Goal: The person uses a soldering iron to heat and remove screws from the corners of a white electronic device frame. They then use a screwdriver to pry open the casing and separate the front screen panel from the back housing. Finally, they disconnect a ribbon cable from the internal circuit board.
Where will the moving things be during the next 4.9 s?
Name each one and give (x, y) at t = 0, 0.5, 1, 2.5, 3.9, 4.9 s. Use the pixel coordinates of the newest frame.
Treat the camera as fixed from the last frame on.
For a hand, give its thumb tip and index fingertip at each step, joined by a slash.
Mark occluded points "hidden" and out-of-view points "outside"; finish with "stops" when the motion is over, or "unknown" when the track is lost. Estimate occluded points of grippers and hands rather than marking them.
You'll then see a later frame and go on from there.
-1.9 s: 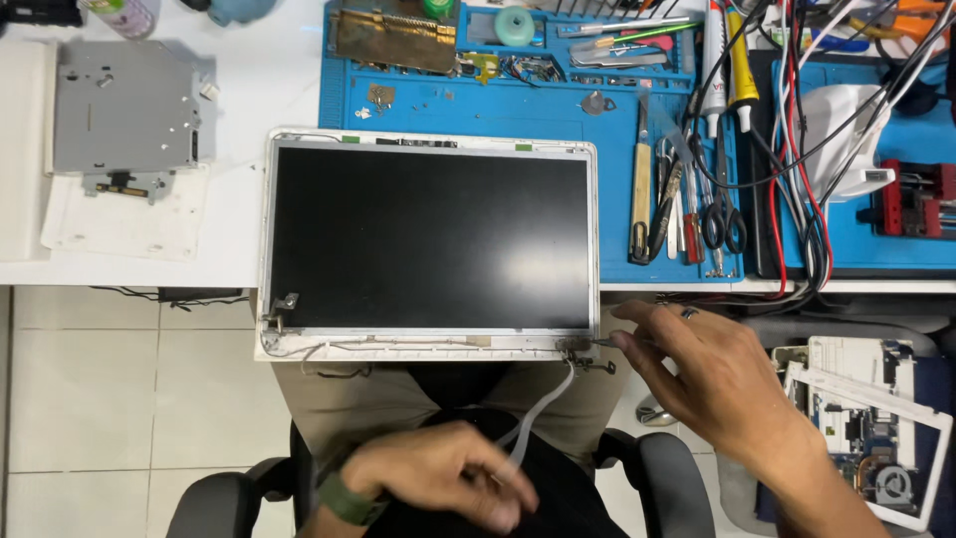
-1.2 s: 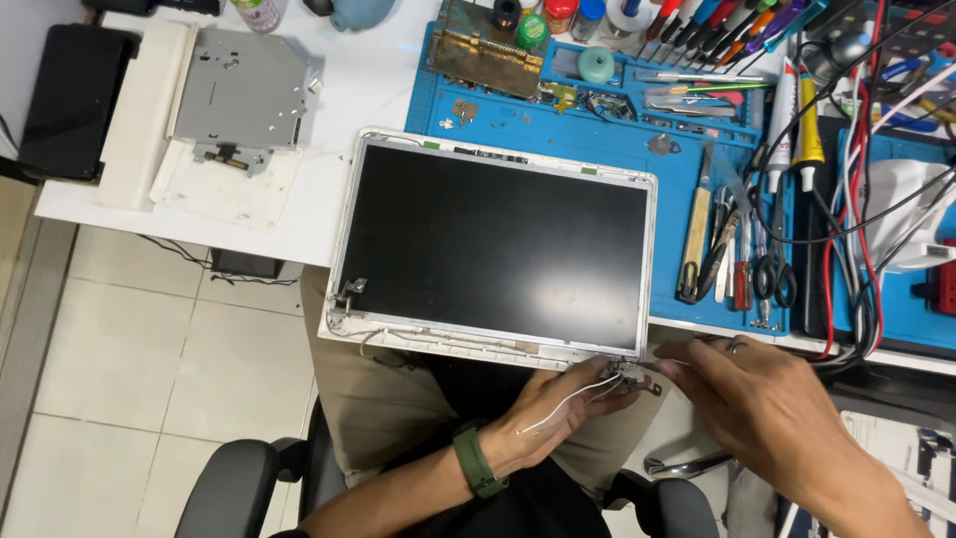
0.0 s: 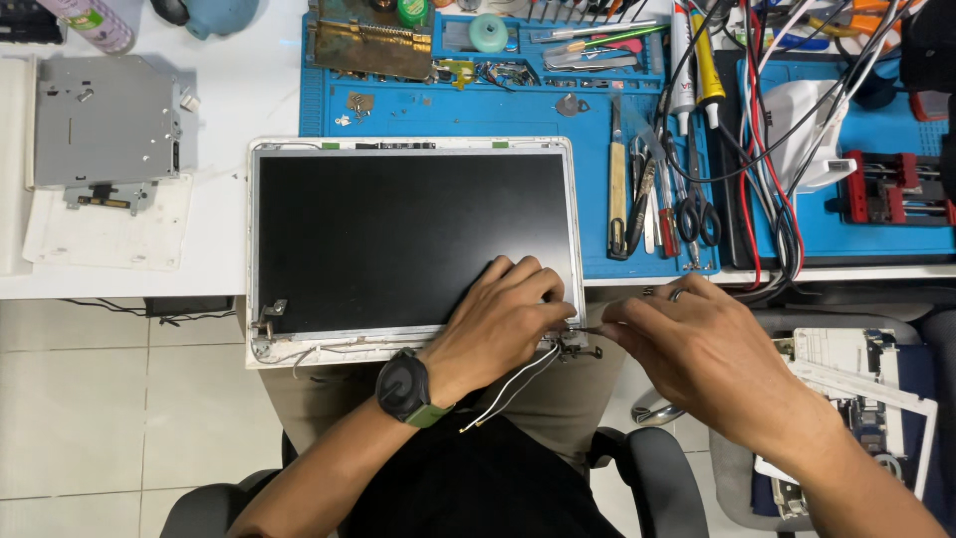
red-capped precision screwdriver: (600, 330) (629, 324) (632, 338) (595, 335) (602, 333) (534, 105)
left hand: (531, 318)/(566, 319) (553, 316)/(563, 324) (458, 105)/(483, 96) (557, 338)/(591, 342) (565, 376)/(586, 356) (491, 123)/(495, 102)
right hand: (606, 337)/(619, 326) (657, 341)/(633, 327) (651, 342)/(638, 338) (618, 346)/(584, 315) (612, 335)/(616, 339) (553, 93)/(542, 99)

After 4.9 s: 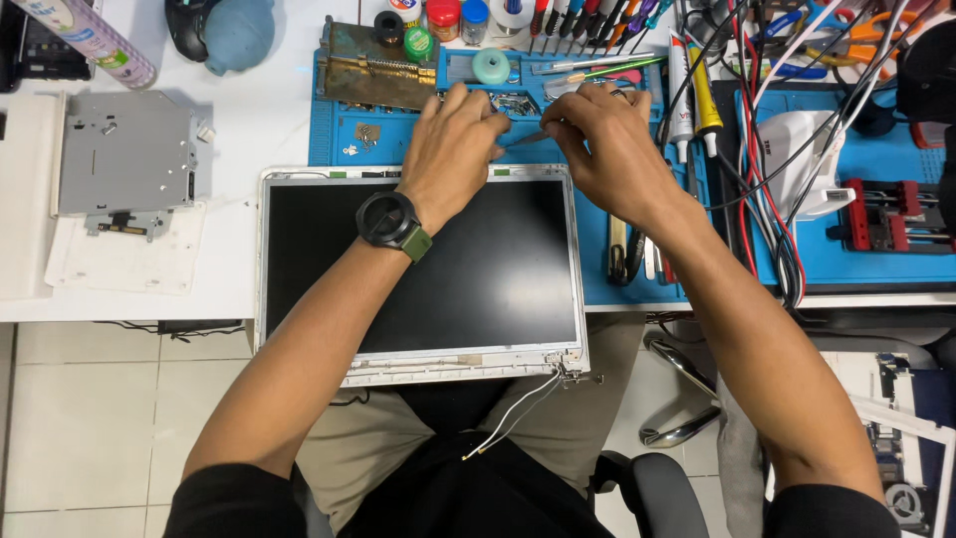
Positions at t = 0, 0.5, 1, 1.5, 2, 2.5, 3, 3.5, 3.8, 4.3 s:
red-capped precision screwdriver: (538, 136) (598, 236) (592, 343) (589, 351) (577, 356) (576, 356) (578, 359) (594, 318) (648, 258) (610, 407)
left hand: (496, 151)/(500, 131) (461, 146)/(499, 134) (529, 518)/(532, 512) (550, 376)/(568, 368) (552, 360)/(555, 357) (550, 361)/(558, 355) (551, 362)/(560, 361) outside/(516, 512) (525, 341)/(529, 321) (531, 343)/(547, 358)
right hand: (556, 125)/(546, 131) (611, 220)/(611, 225) (605, 342)/(597, 339) (601, 351)/(602, 350) (661, 387)/(545, 332) (579, 373)/(571, 348) (565, 376)/(581, 348) (623, 329)/(597, 325) (634, 255)/(626, 245) (575, 387)/(571, 366)

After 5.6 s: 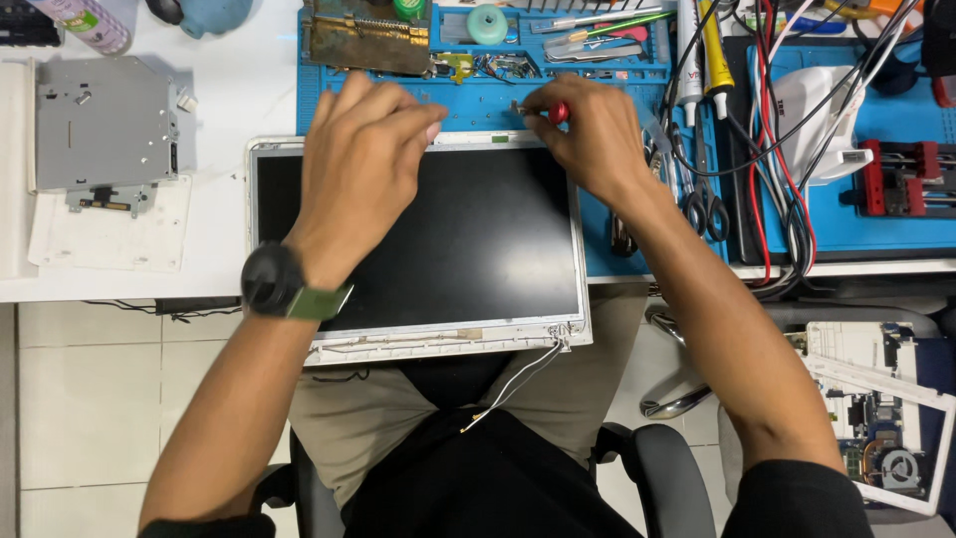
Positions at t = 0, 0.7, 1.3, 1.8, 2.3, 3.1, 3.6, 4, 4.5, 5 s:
red-capped precision screwdriver: (550, 112) (655, 194) (284, 292) (239, 251) (246, 93) (241, 107) (229, 123) stops
left hand: (431, 126)/(443, 112) (402, 435)/(413, 422) (255, 360)/(250, 337) (261, 340)/(263, 330) (262, 358)/(258, 324) (258, 194)/(225, 149) (277, 187)/(221, 125) (280, 190)/(229, 138) (278, 190)/(229, 145) (278, 191)/(236, 157)
right hand: (532, 121)/(526, 110) (613, 179)/(598, 164) (263, 330)/(235, 200) (225, 267)/(193, 192) (229, 95)/(209, 30) (202, 85)/(236, 82) (200, 94)/(186, 80) (203, 100)/(173, 84) (181, 97)/(200, 97) (216, 104)/(167, 76)

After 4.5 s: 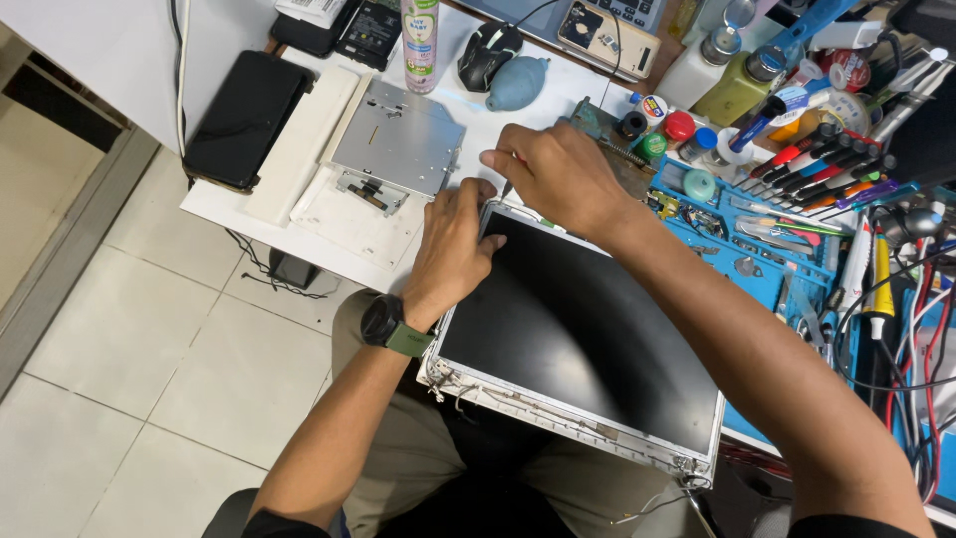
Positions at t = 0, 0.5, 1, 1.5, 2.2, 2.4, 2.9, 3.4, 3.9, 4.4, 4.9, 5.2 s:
red-capped precision screwdriver: (508, 184) (509, 183) (510, 180) (523, 175) (803, 331) (843, 419) (849, 453) (803, 403) (716, 301) (699, 288) (689, 272) (682, 259)
left hand: (500, 240)/(492, 195) (499, 240)/(492, 205) (496, 232)/(492, 196) (476, 207)/(508, 163) (471, 198)/(524, 187) (569, 217)/(627, 205) (612, 212)/(667, 205) (516, 255)/(530, 186) (529, 284)/(542, 200) (527, 274)/(536, 209) (527, 299)/(538, 213) (528, 297)/(537, 206)
right hand: (497, 155)/(502, 158) (513, 168)/(492, 136) (502, 156)/(495, 146) (522, 150)/(520, 148) (824, 340)/(804, 331) (866, 429)/(854, 414) (873, 464)/(865, 446) (781, 400)/(787, 370) (703, 316)/(709, 289) (691, 299)/(684, 277) (644, 312)/(681, 277) (640, 307)/(682, 266)

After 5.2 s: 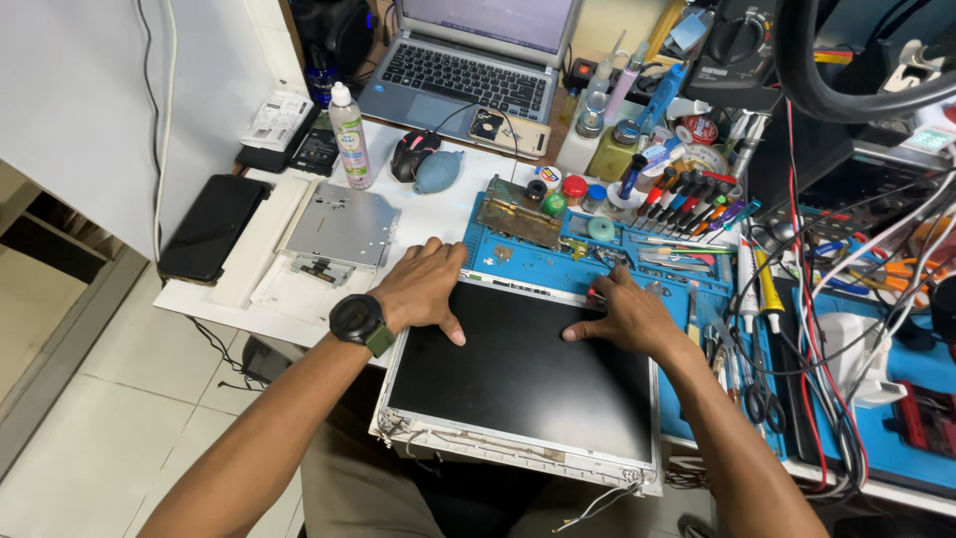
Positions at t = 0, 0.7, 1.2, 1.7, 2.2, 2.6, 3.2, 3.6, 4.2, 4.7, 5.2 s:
red-capped precision screwdriver: (592, 293) (756, 286) (693, 311) (662, 298) (676, 294) (662, 304) (656, 304) (657, 307) (663, 304) (661, 301) (653, 291)
left hand: (462, 343)/(461, 265) (468, 331)/(466, 274) (616, 361)/(599, 312) (615, 375)/(597, 303) (620, 374)/(597, 298) (616, 361)/(595, 304) (525, 328)/(510, 287) (475, 318)/(465, 276) (477, 319)/(463, 273) (460, 277)/(455, 276) (417, 297)/(403, 266)
right hand: (563, 339)/(596, 300) (738, 282)/(725, 286) (676, 319)/(673, 301) (659, 306)/(644, 286) (667, 303)/(653, 282) (638, 311)/(639, 310) (637, 312)/(639, 320) (639, 312)/(639, 322) (644, 314)/(643, 310) (643, 308)/(665, 322) (637, 294)/(647, 312)

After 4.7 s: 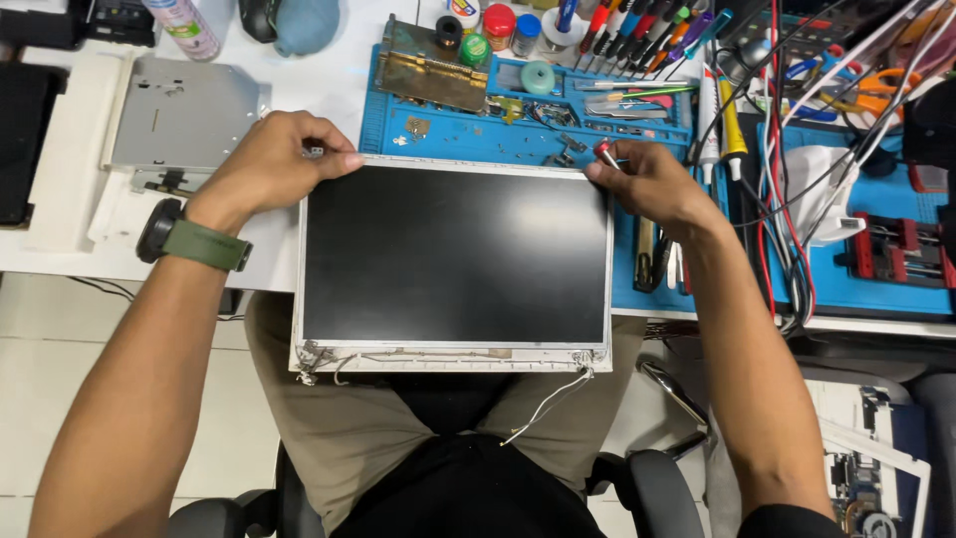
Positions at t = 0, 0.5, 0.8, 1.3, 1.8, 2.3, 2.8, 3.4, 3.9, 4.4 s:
red-capped precision screwdriver: (606, 155) (598, 144) (602, 138) (635, 131) (633, 158) (636, 161) (641, 139) (644, 147) (726, 163) (837, 252)
laptop LCD screen panel: (456, 254) (454, 251) (460, 248) (463, 230) (460, 232) (467, 234) (469, 204) (471, 209) (483, 234) (538, 297)
left hand: (359, 160)/(354, 160) (302, 195)/(277, 156) (310, 217)/(288, 231) (313, 184)/(320, 180) (293, 175)/(310, 171) (296, 177)/(313, 170) (285, 155)/(301, 148) (300, 165)/(319, 173) (291, 238)/(282, 274) (288, 360)/(274, 336)
right hand: (587, 167)/(612, 180) (581, 151)/(592, 171) (583, 145)/(591, 161) (613, 132)/(657, 151) (618, 164)/(620, 180) (616, 159)/(614, 173) (629, 140)/(630, 140) (620, 153)/(645, 169) (679, 180)/(688, 178) (761, 247)/(770, 242)

